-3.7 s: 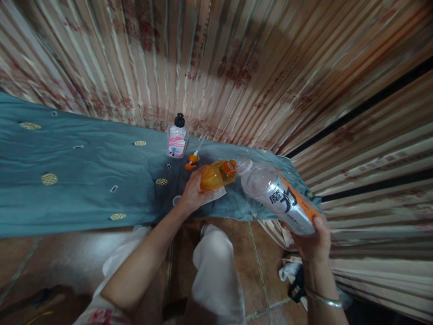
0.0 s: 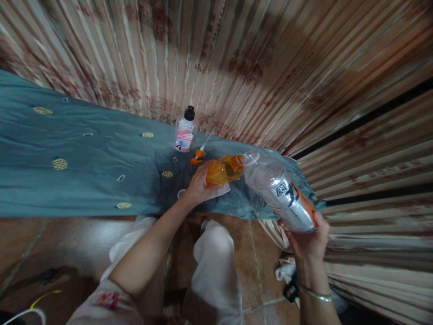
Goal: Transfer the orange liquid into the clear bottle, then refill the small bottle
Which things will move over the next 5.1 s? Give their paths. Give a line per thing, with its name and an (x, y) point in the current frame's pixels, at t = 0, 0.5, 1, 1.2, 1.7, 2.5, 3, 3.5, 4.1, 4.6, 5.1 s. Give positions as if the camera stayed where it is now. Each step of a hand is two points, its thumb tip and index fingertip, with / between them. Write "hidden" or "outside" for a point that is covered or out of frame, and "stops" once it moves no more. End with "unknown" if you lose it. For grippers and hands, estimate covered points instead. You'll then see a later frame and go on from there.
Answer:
right hand: (315, 210)/(296, 198) (321, 211)/(300, 198) (322, 211)/(304, 201) (324, 211)/(305, 201) (324, 211)/(305, 200) (324, 212)/(306, 200) (324, 212)/(305, 199) (325, 211)/(306, 199) (324, 211)/(305, 199) stops

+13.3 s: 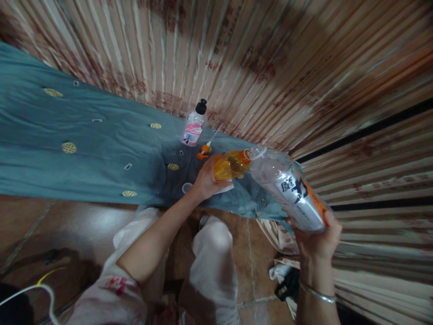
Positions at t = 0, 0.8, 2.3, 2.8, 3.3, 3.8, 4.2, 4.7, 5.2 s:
small orange translucent bottle: (229, 166) (237, 163) (226, 168) stops
left hand: (230, 183)/(223, 157) (245, 173)/(245, 149) (213, 157)/(214, 159) (215, 158)/(213, 159) (216, 157)/(210, 158) (212, 155)/(213, 152) (230, 182)/(222, 154) unknown

